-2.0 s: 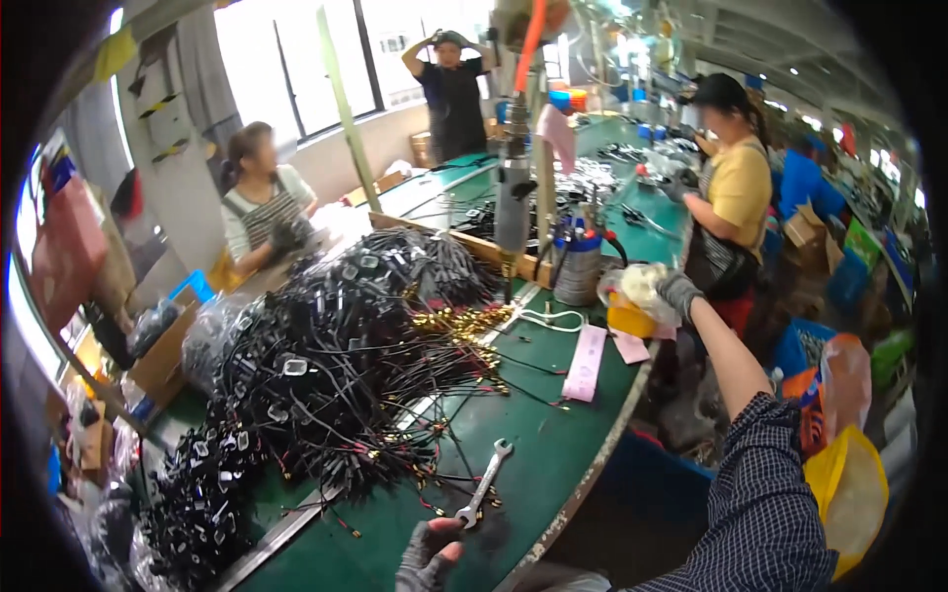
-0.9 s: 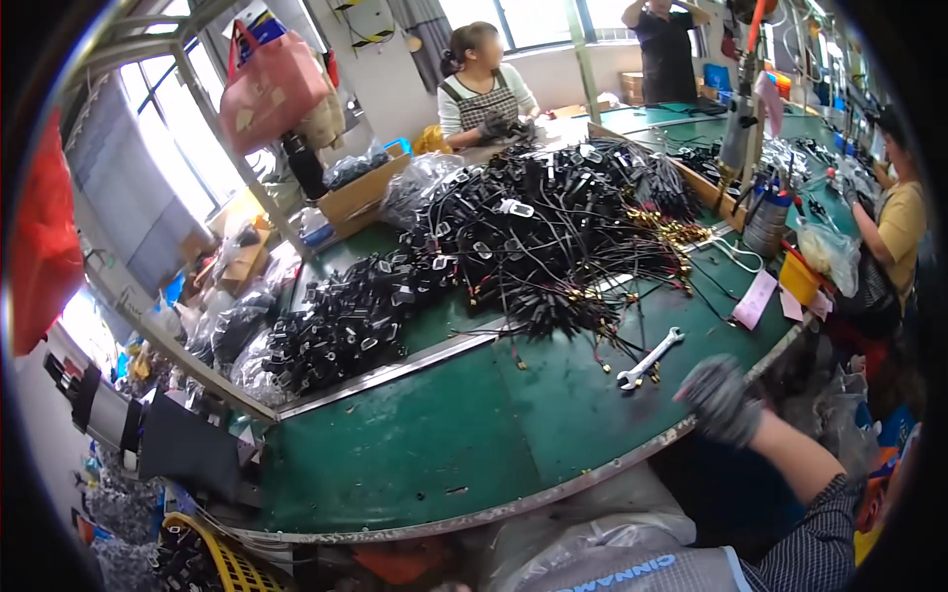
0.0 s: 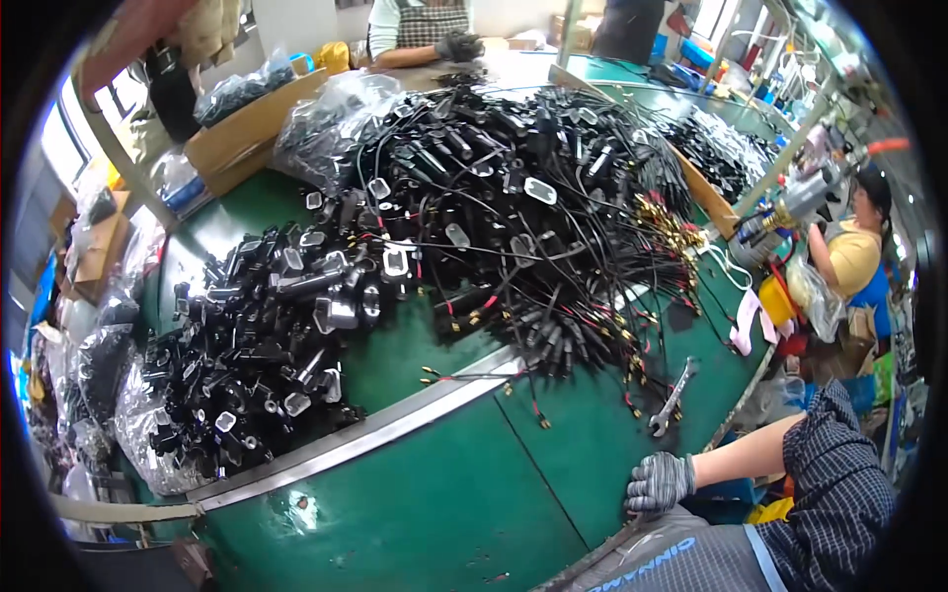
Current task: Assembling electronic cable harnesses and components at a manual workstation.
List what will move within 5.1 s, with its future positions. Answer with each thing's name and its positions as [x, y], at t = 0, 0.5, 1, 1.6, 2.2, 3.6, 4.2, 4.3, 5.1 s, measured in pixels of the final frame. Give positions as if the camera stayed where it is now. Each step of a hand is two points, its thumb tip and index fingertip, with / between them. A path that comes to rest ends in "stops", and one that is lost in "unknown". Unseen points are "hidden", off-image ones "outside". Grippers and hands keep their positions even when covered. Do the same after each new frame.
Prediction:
bundle of black cables: [585, 326] [585, 326] [585, 326] [585, 326] [585, 326] [613, 350] [584, 362] [584, 360] [651, 382]
left hand: outside outside outside [465, 216]/[454, 160] [469, 211]/[470, 159] [575, 437]/[565, 395] [201, 373]/[187, 378] [207, 373]/[198, 378] [332, 475]/[286, 453]
right hand: [633, 515]/[633, 505] [626, 363]/[627, 352] [595, 249]/[605, 203] [528, 162]/[525, 115] [598, 225]/[571, 195] [642, 357]/[629, 337] [624, 375]/[622, 372] [624, 364]/[621, 360] [628, 401]/[603, 385]

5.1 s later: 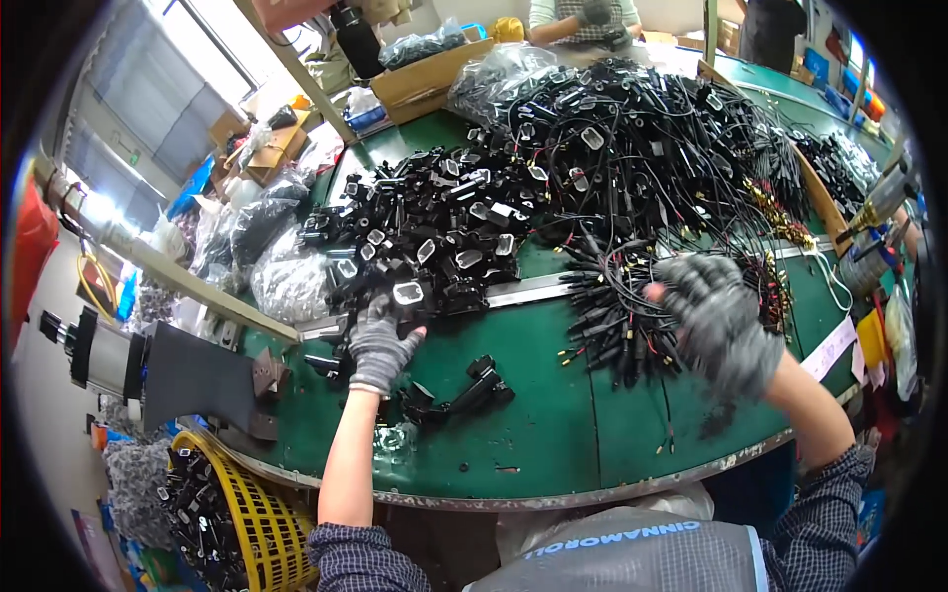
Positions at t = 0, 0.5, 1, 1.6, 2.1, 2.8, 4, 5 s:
black plastic housing with clear lens: [480, 388] [480, 388] [543, 409] [566, 434] [547, 444] [560, 433] hidden hidden
black cable with brass terminals: hidden hidden hidden [655, 378] [579, 375] [668, 378] hidden hidden
left hand: [424, 334]/[396, 308] [461, 412]/[453, 381] [570, 430]/[568, 390] [551, 440]/[548, 422] [531, 448]/[529, 428] [564, 437]/[565, 416] [590, 429]/[574, 416] [590, 426]/[588, 419]
right hand: [678, 326]/[652, 290] [686, 505]/[678, 491] [694, 521]/[684, 503] [625, 314]/[627, 297] [595, 390]/[598, 370] [581, 429]/[587, 418] [599, 425]/[611, 410] [610, 429]/[617, 417]

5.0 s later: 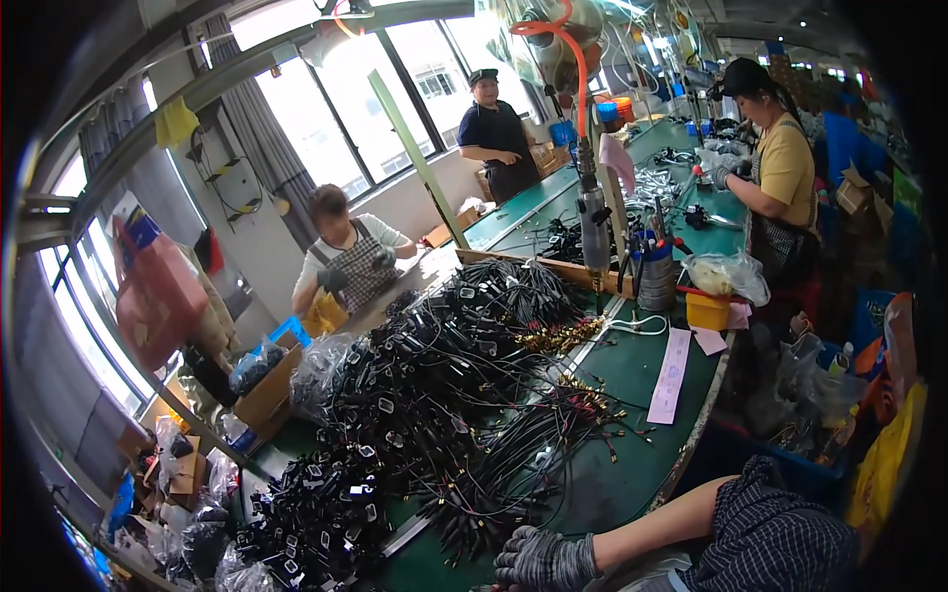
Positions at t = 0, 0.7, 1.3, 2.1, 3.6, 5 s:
black plastic housing with clear lens: hidden [564, 591] outside outside stops
black plastic housing with clear lens: outside outside outside [458, 588] [475, 590] outside
black cable with brass terminals: hidden [546, 529] [572, 561] stops
black cable with brass terminals: hidden hidden hidden hidden [509, 530] [480, 560]
left hand: [505, 589]/[502, 586] outside outside [467, 581]/[436, 576] [480, 586]/[469, 582] outside
right hand: [512, 584]/[509, 575] [570, 529]/[549, 522] [479, 557]/[470, 547] [549, 471]/[528, 458] [475, 580]/[468, 567] [531, 543]/[523, 534]

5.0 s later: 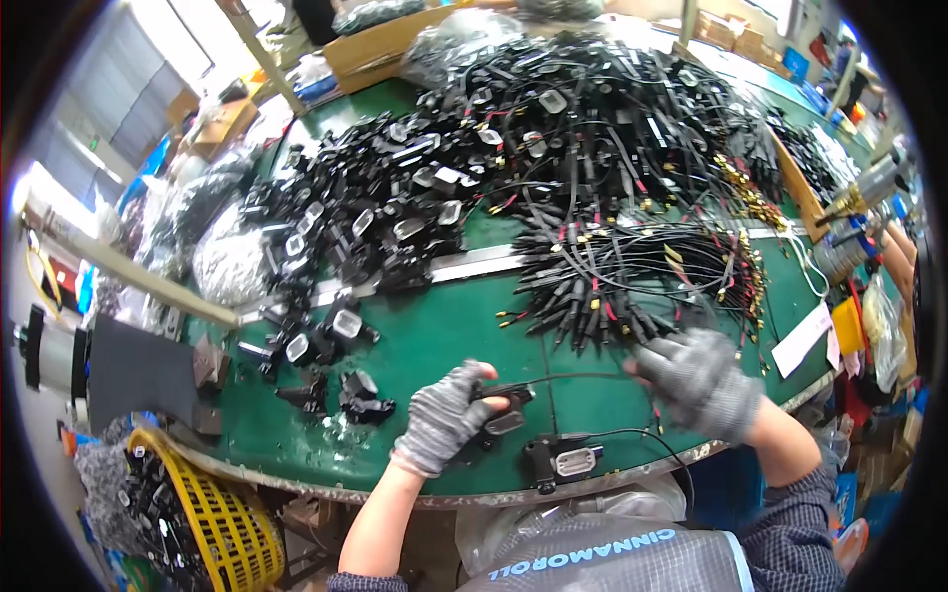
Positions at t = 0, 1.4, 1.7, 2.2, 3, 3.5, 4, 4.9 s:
black plastic housing with clear lens: [501, 411] [519, 418] stops
black plastic housing with clear lens: [363, 397] [497, 366] [522, 373] [514, 385] [531, 390] [495, 349] [482, 352] [482, 352]
black plastic housing with clear lens: [348, 326] [348, 326] [348, 326] [348, 326] [348, 326] [348, 326] [364, 341] [502, 406]
black cable with brass terminals: [592, 376] [619, 400] stops
black cable with brass terminals: hidden [530, 343] [535, 354] [508, 357] [535, 360] [546, 307] [540, 302] [540, 302]
black cable with brass terminals: hidden hidden hidden hidden hidden hidden [644, 336] [541, 385]
left hand: [496, 385]/[483, 378] [480, 372]/[481, 338] [506, 363]/[507, 337] [500, 357]/[492, 347] [524, 368]/[509, 349] [479, 330]/[468, 328] [362, 314]/[352, 294] [506, 408]/[491, 385]
right hand: [643, 389]/[643, 371] [531, 348]/[531, 334] [536, 360]/[538, 341] [512, 359]/[520, 335] [535, 364]/[542, 342] [565, 317]/[569, 294] [652, 348]/[653, 336] [559, 397]/[564, 379]

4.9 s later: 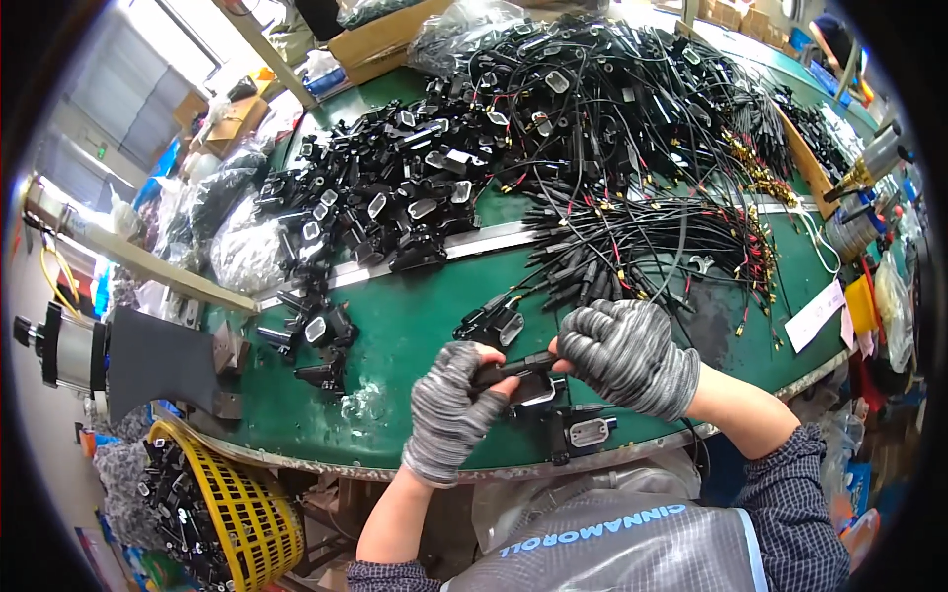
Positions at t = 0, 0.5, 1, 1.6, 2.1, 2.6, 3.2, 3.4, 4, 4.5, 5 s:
black plastic housing with clear lens: [507, 376] [556, 385] [567, 381] [567, 381] [423, 390] [448, 410] stops
black plastic housing with clear lens: [321, 376] [321, 376] [321, 376] [321, 376] [321, 376] [321, 376] [384, 350] [392, 352] [397, 358] [417, 349] [505, 355]
black cable with brass terminals: [548, 358] [556, 366] [561, 358] [559, 354] [593, 347] [590, 363] stops
black cable with brass terminals: hidden hidden hidden hidden hidden hidden hidden hidden hidden [563, 288] [552, 340]
black housing with attached cable: hidden hidden hidden hidden hidden hidden hidden [642, 177] [660, 137] [648, 172] [648, 172]
left hand: [512, 379]/[496, 357] [546, 371]/[539, 353] [555, 368]/[546, 351] [559, 365]/[547, 349] [408, 373]/[406, 369] [306, 374]/[282, 357] [391, 362]/[376, 333] [393, 368]/[380, 346] [378, 367]/[372, 350] [397, 359]/[390, 341] [500, 371]/[491, 345]
right hand: [562, 366]/[567, 349] [568, 374]/[572, 351] [576, 365]/[577, 334] [568, 361]/[580, 341] [667, 350]/[668, 335] [674, 258]/[686, 253] [771, 181]/[773, 177] [722, 162]/[723, 142] [671, 144]/[668, 133] [569, 271]/[567, 255] [547, 344]/[549, 321]

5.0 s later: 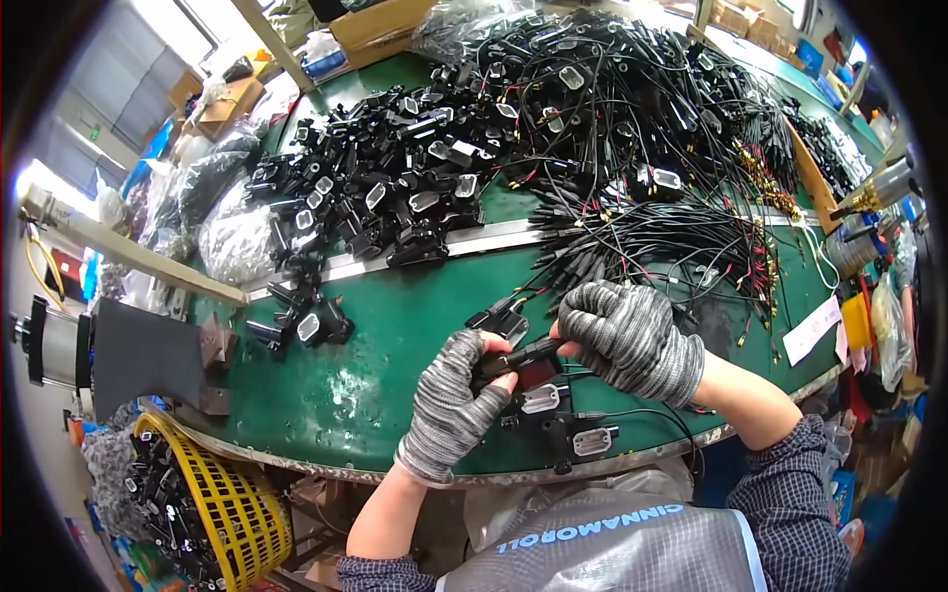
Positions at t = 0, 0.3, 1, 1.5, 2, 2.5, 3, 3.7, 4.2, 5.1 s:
black plastic housing with clear lens: [515, 364] [536, 370] [542, 382] [536, 386] [408, 368] stops
black plastic housing with clear lens: hidden hidden hidden hidden hidden [405, 274] [433, 264] [558, 361] [562, 370] [550, 362]
black cable with brass terminals: [594, 369] [594, 369] [594, 369] [594, 369] [594, 369] [594, 331] [613, 352] hidden hidden hidden
black cable with brass terminals: [554, 343] [544, 352] [540, 358] [522, 340] [485, 292] stops
black cable with brass terminals: hidden hidden hidden hidden hidden hidden [618, 295] [566, 346] [558, 341] [554, 348]
left hand: [508, 379]/[499, 352] [531, 370]/[522, 347] [531, 365]/[524, 348] [516, 353]/[510, 339] [383, 297]/[376, 272] [387, 270]/[394, 247] [427, 280]/[411, 262] [557, 367]/[546, 340] [556, 360]/[540, 328] [566, 365]/[539, 323]
right hand: [560, 354]/[563, 330] [554, 364]/[557, 340] [548, 359]/[554, 333] [531, 353]/[534, 325] [664, 362]/[655, 348] [660, 331]/[660, 314] [633, 310]/[642, 290] [577, 359]/[579, 334] [565, 351]/[572, 325] [566, 353]/[575, 329]

